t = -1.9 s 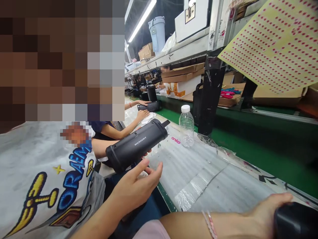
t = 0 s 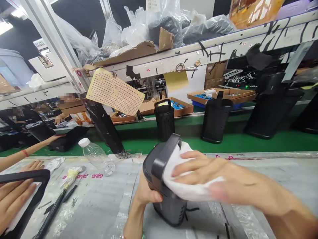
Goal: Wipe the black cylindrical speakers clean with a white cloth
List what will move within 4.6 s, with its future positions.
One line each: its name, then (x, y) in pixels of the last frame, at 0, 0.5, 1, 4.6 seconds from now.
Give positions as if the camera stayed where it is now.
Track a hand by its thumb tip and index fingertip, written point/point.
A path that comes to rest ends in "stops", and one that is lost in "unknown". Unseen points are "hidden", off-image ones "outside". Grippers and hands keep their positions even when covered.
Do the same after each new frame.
black cylindrical speaker with handle: hidden (174, 182) (188, 182) (202, 135)
white cloth: (186, 176) (207, 154) (206, 146) hidden
right hand: (203, 197)/(175, 200) (218, 151)/(197, 156) (210, 162)/(207, 137) outside/(297, 133)

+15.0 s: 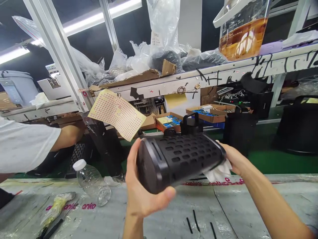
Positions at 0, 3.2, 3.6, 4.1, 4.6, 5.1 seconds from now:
black cylindrical speaker with handle: (179, 159) (208, 164) (190, 163) (191, 152) (200, 162) (224, 213)
white cloth: (219, 173) outside (278, 156) (196, 170) (289, 147) (238, 148)
left hand: (177, 187)/(140, 140) (148, 148)/(151, 142) (143, 150)/(145, 142) (144, 154)/(140, 141) (147, 152)/(149, 142) (228, 196)/(209, 158)
right hand: (210, 136)/(211, 146) (317, 157)/(299, 168) (281, 150)/(264, 165) (173, 181)/(170, 158) (295, 134)/(278, 156) (229, 136)/(241, 156)

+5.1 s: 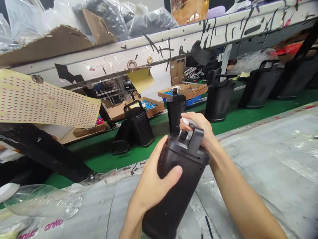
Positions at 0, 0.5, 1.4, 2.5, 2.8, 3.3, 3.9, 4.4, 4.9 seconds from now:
black cylindrical speaker with handle: hidden hidden hidden (158, 167) (161, 168) (152, 175) hidden (183, 149) (190, 146)
white cloth: (188, 123) (180, 124) (182, 124) (186, 122) (183, 124) (175, 125) (193, 114) hidden hidden
left hand: (181, 169)/(167, 138) (171, 160)/(162, 142) (176, 160)/(164, 141) (176, 165)/(152, 130) (182, 163)/(152, 131) (170, 149)/(150, 129) (196, 168)/(163, 132) (134, 136)/(133, 135) (138, 139)/(150, 140)
right hand: (181, 113)/(191, 129) (175, 115)/(183, 131) (175, 114)/(184, 130) (184, 105)/(189, 122) (180, 109)/(181, 125) (160, 132)/(153, 124) (187, 107)/(190, 125) unknown

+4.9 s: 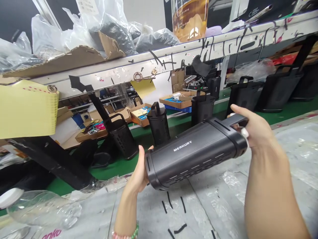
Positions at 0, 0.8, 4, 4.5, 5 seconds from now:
black cylindrical speaker with handle: (194, 153) hidden (152, 137) hidden hidden
left hand: (141, 145)/(153, 146) (120, 145)/(129, 142) (142, 153)/(147, 149) (133, 154)/(136, 136) unknown

